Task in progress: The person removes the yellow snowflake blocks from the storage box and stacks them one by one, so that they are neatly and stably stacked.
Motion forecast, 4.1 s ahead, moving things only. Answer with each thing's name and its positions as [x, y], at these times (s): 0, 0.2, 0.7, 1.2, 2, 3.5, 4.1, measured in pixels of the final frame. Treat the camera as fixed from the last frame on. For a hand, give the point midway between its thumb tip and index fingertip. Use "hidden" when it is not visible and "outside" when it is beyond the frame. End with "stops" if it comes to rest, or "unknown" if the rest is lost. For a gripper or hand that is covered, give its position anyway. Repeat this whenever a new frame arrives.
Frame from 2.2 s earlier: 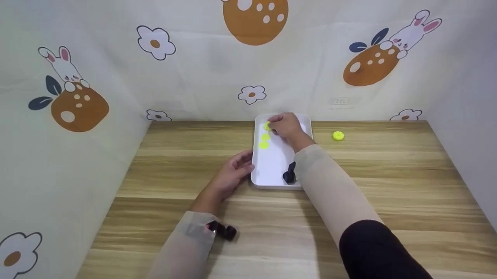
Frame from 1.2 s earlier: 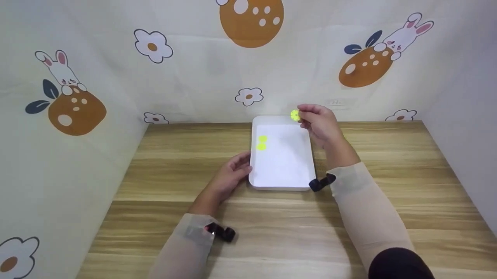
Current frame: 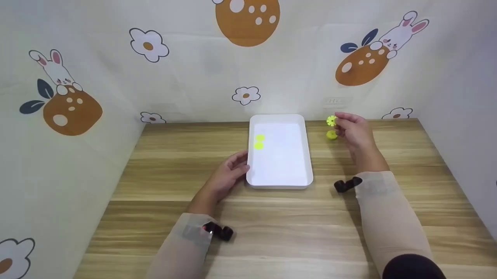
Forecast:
yellow snowflake block: [332, 121] [335, 123] [335, 128] [334, 132] [333, 133] hidden [332, 134]
right hand: [331, 119] [335, 121] [336, 126] [335, 129] [335, 131] [301, 117] [264, 114]

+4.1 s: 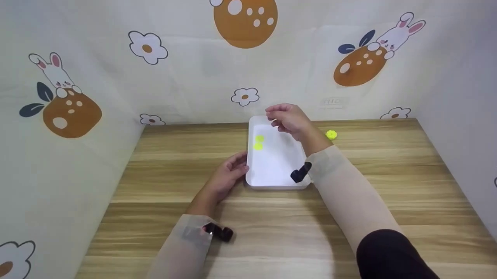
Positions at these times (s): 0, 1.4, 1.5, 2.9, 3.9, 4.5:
yellow snowflake block: [259, 139] [259, 139] [259, 139] [262, 138] [266, 117] [303, 116]
right hand: [263, 115] [258, 138] [258, 138] [260, 139] [265, 116] [303, 115]

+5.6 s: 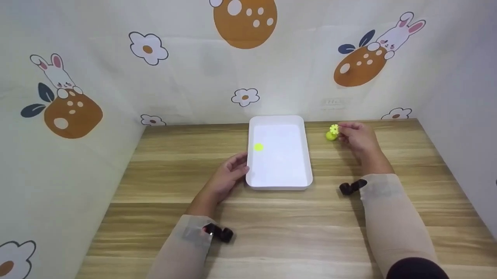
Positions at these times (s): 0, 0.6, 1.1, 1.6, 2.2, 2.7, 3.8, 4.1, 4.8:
right hand: [334, 128] [334, 133] [334, 133] [335, 127] [294, 125] [267, 124] [256, 143] [257, 147] [258, 148]

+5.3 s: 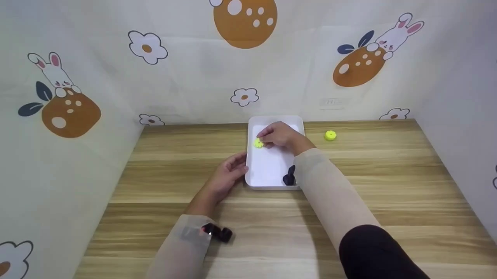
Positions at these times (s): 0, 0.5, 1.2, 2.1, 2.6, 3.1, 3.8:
yellow snowflake block: [259, 143] [264, 127] [299, 124] [330, 126] [333, 131] [332, 133] [331, 134]
right hand: [256, 142] [262, 126] [297, 124] [329, 125] [333, 129] stops

